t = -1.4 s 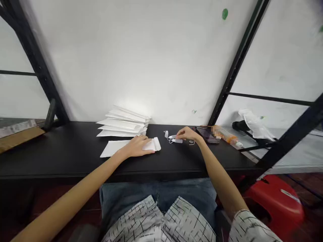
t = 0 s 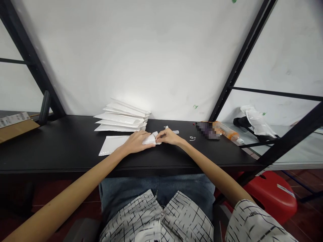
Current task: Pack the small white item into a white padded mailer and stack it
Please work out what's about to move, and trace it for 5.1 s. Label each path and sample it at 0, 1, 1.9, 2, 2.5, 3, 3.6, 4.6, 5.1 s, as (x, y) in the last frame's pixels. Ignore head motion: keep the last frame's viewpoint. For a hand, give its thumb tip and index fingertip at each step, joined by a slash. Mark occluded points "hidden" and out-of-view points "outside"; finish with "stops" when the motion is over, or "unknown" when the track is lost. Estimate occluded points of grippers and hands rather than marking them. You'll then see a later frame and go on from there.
small white tag with loop: (175, 132) (162, 132) (158, 138) (158, 139) hidden hidden hidden hidden hidden
small white tag with loop: (167, 128) (167, 128) (167, 128) (167, 128) (167, 128) (167, 128) (163, 128) (156, 130) hidden
right hand: (155, 142)/(155, 141) (163, 126)/(164, 127) (157, 140)/(156, 139) (157, 139)/(158, 140) (155, 141)/(157, 143) (155, 143)/(157, 145) (157, 133)/(156, 132) (156, 129)/(158, 128) (153, 139)/(152, 142)

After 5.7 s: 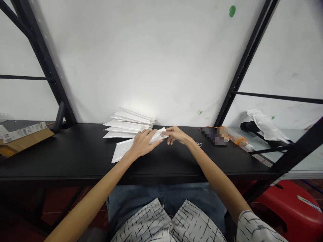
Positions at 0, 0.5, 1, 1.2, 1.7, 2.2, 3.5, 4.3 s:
white padded mailer: (139, 144) (162, 133) (161, 134) (162, 133) (162, 132) (156, 125) (126, 125) (128, 126)
left hand: (160, 139)/(158, 131) (161, 140)/(161, 124) (159, 141)/(162, 126) (159, 140)/(161, 125) (159, 140)/(161, 125) (157, 132)/(156, 123) (135, 129)/(133, 123) (134, 124)/(132, 127)
right hand: (160, 134)/(161, 136) (177, 120)/(177, 123) (174, 123)/(176, 126) (175, 122)/(176, 125) (179, 116)/(179, 121) (181, 113)/(177, 120) (180, 116)/(177, 123) (174, 122)/(174, 130)

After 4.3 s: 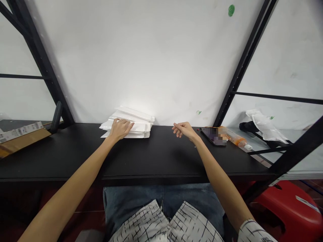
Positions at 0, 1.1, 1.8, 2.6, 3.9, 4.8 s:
left hand: (132, 124)/(131, 127) (135, 123)/(135, 122) (164, 138)/(161, 141) (162, 135)/(159, 140) stops
right hand: (172, 123)/(173, 130) (174, 134)/(174, 137) stops

